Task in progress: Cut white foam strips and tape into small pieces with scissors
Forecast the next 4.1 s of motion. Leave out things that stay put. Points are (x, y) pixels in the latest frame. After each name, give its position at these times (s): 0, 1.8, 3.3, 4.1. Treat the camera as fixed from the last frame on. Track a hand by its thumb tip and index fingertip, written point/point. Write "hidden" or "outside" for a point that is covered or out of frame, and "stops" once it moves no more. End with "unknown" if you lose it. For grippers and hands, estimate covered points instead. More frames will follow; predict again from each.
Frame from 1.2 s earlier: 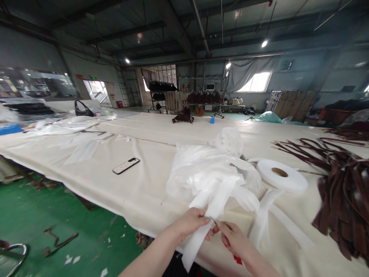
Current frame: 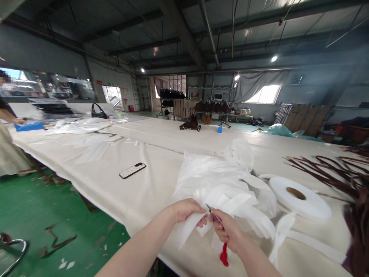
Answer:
small scissors with red ribbon: (216, 218) (260, 229) hidden outside
bunch of white foam strips: (199, 217) (219, 227) (219, 194) outside
left hand: (207, 214)/(208, 219) (227, 209)/(221, 202) (223, 198)/(222, 191) outside
right hand: (212, 209)/(212, 221) (247, 226)/(256, 241) unknown

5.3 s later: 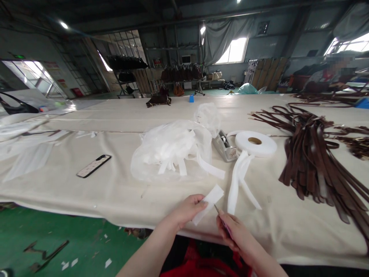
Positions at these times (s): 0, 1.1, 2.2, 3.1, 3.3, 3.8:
small scissors with red ribbon: (223, 222) (214, 207) (219, 209) (216, 215) stops
bunch of white foam strips: (209, 203) (205, 199) (202, 196) (203, 196) (203, 195) (207, 200)
left hand: (210, 205)/(210, 207) (211, 202)/(206, 204) (204, 199)/(202, 204) (204, 198)/(202, 203) (204, 198)/(202, 202) (209, 202)/(207, 207)
right hand: (219, 209)/(219, 226) (212, 200)/(213, 213) (218, 202)/(220, 219) (213, 205)/(216, 223) stops

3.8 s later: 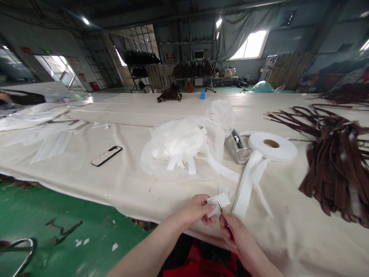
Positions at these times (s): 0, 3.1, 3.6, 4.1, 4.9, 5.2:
small scissors with red ribbon: (225, 218) hidden (279, 221) (267, 198) (189, 194) (186, 201)
bunch of white foam tape strips: (247, 182) (253, 212) (257, 236) (233, 211) (175, 174) (172, 179)
left hand: (219, 205)/(217, 210) (266, 208)/(265, 205) (268, 223)/(263, 225) (220, 239)/(222, 233) (170, 190)/(171, 193) (168, 194)/(170, 196)

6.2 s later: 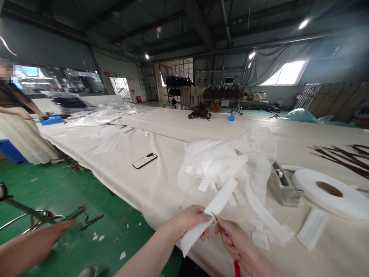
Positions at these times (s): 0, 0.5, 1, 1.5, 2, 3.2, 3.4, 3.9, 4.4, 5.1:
small scissors with red ribbon: (222, 228) (217, 218) (220, 217) (215, 213) (213, 206) (221, 172) (233, 183) (295, 257) outside outside
bunch of white foam tape strips: (210, 215) (209, 207) (209, 205) (207, 205) (205, 201) (190, 213) (197, 222) (251, 267) (266, 260) (266, 258)
left hand: (214, 218)/(212, 223) (210, 214)/(210, 218) (211, 206)/(209, 213) (210, 209)/(208, 214) (207, 204)/(208, 208) (205, 202)/(201, 208) (212, 204)/(205, 211) (252, 238)/(254, 257) (275, 259)/(269, 263) (276, 258)/(266, 260)
right hand: (216, 215)/(217, 233) (213, 208)/(217, 226) (216, 205)/(218, 223) (212, 204)/(214, 220) (211, 200)/(214, 215) (224, 182)/(221, 175) (227, 192)/(224, 184) (267, 250)/(281, 261) (311, 270)/outside (290, 276)/outside

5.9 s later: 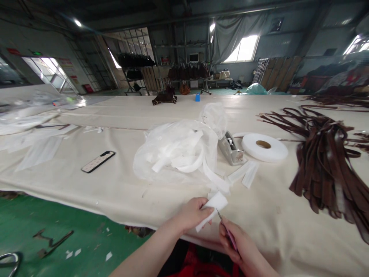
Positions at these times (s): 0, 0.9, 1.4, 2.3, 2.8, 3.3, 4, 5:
small scissors with red ribbon: (227, 229) (221, 219) (222, 220) (218, 219) (215, 216) (227, 209) (240, 189) hidden
bunch of white foam tape strips: (212, 210) (211, 211) (211, 208) (211, 213) (207, 210) (200, 214) (208, 204) (224, 209)
left hand: (214, 209)/(211, 214) (215, 208)/(212, 214) (214, 205)/(212, 210) (216, 215)/(208, 221) (212, 214)/(205, 219) (205, 211)/(202, 216) (208, 202)/(204, 210) (230, 194)/(232, 196)
right hand: (223, 217)/(222, 235) (221, 214)/(223, 232) (222, 213)/(219, 230) (218, 214)/(221, 233) (214, 209)/(216, 226) (215, 212)/(225, 221) (227, 190)/(232, 193) unknown

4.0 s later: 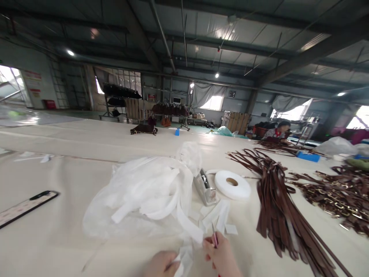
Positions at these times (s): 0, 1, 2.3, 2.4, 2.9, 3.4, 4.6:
small scissors with red ribbon: (215, 237) hidden outside outside outside outside (232, 251)
bunch of white foam tape strips: (180, 265) (198, 271) (189, 259) (190, 258) (192, 268) (191, 267) hidden
left hand: (181, 263)/outside (204, 246)/(207, 249) (189, 262)/(185, 266) (190, 263)/(186, 267) (192, 270)/(189, 274) (193, 270)/(189, 274) (194, 244)/(191, 231)

